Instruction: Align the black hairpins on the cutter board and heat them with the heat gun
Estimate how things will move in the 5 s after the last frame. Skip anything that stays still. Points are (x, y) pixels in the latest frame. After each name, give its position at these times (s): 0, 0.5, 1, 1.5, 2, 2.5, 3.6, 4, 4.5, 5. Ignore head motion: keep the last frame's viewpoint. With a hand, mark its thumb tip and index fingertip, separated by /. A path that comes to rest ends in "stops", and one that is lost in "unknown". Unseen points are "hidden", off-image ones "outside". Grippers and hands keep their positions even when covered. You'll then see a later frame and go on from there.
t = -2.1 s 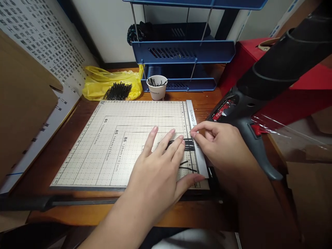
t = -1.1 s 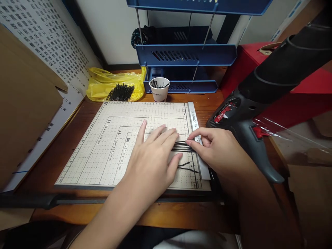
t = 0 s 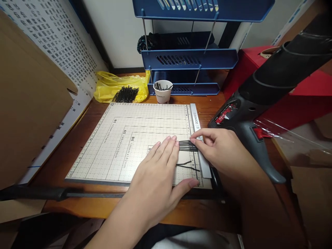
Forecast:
left hand: (197, 179)/(179, 143) (201, 183)/(183, 143) (203, 183)/(184, 144) (203, 182)/(186, 143) (203, 181)/(186, 143) (198, 177)/(186, 143) (186, 171)/(186, 143) stops
right hand: (193, 140)/(191, 143) (193, 143)/(192, 144) (191, 147)/(190, 142) (193, 141)/(193, 144) (212, 129)/(208, 119) unknown

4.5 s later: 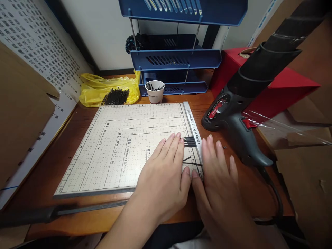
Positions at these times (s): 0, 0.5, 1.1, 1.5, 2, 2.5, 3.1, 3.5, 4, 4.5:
right hand: (198, 170)/(205, 139) (191, 139)/(191, 119) (189, 140)/(190, 119) (189, 138)/(195, 116) (188, 139)/(192, 116) (189, 147)/(192, 118) (189, 140)/(193, 116) (193, 136)/(195, 117) (188, 142)/(192, 117) (188, 142)/(193, 117)

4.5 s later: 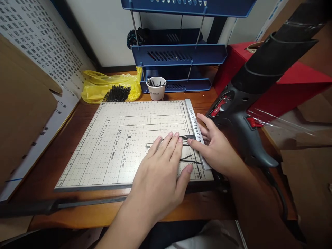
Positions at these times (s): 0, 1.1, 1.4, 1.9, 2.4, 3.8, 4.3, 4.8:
bunch of black hairpins: (185, 140) (190, 140) (191, 139) (190, 139) (189, 140) (190, 140) (193, 140) (184, 141)
left hand: (191, 166)/(183, 140) (196, 168)/(189, 141) (197, 168)/(189, 141) (197, 167)/(191, 140) (199, 170)/(189, 140) (203, 173)/(189, 140) (203, 175)/(191, 137) (179, 157)/(181, 145)
right hand: (188, 141)/(194, 115) (194, 144)/(187, 138) (192, 142)/(188, 137) (193, 135)/(192, 138) (195, 135)/(191, 138) (194, 135)/(191, 136) (206, 140)/(204, 141) (214, 137)/(212, 135)

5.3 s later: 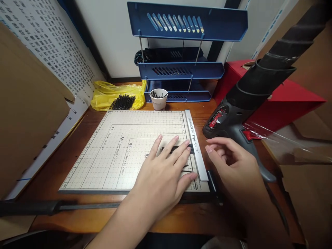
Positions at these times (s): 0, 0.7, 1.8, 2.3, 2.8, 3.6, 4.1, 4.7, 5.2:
bunch of black hairpins: (190, 149) (175, 149) (186, 149) (188, 148) (185, 147) (182, 147) (184, 147) stops
single black hairpin: hidden hidden hidden hidden (184, 157) (184, 157) (184, 157) (179, 152) (189, 158)
left hand: (199, 174)/(193, 151) (199, 169)/(194, 147) (179, 146)/(177, 153) (181, 146)/(177, 153) (173, 149)/(173, 155) (173, 154)/(171, 161) (178, 156)/(176, 162) (178, 148)/(179, 155) (187, 156)/(188, 158)
right hand: (207, 148)/(206, 144) (203, 148)/(201, 144) (201, 148)/(199, 146) (201, 148)/(199, 147) (198, 152)/(198, 151) (195, 154)/(193, 154) unknown

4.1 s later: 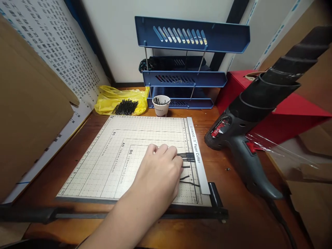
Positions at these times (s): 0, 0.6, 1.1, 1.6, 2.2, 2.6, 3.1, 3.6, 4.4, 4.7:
single black hairpin: (185, 167) (181, 163) (190, 170) (193, 172) (192, 166) (191, 164) hidden hidden hidden hidden
left hand: (179, 166)/(177, 172) (180, 159)/(181, 167) (189, 168)/(190, 170) (188, 171)/(193, 172) (186, 162)/(184, 169) (185, 160)/(182, 166) (181, 164)/(182, 147) (176, 161)/(178, 145) (197, 181)/(181, 151) (196, 179)/(181, 150)

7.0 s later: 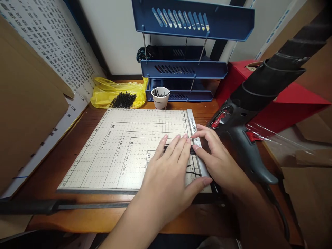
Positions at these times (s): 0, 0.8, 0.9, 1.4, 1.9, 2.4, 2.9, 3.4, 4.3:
left hand: (210, 179)/(191, 142) (209, 184)/(191, 152) (209, 184)/(191, 152) (205, 175)/(184, 140) (200, 170)/(181, 142) (204, 177)/(181, 144) (201, 178)/(181, 144) (204, 178)/(181, 144) (209, 184)/(183, 145)
right hand: (196, 144)/(192, 140) (195, 140)/(190, 147) (195, 139)/(190, 147) (194, 141)/(190, 147) (192, 144)/(191, 148) (192, 150)/(188, 144) (197, 158)/(189, 141) (192, 151)/(188, 141) (195, 151)/(189, 140)

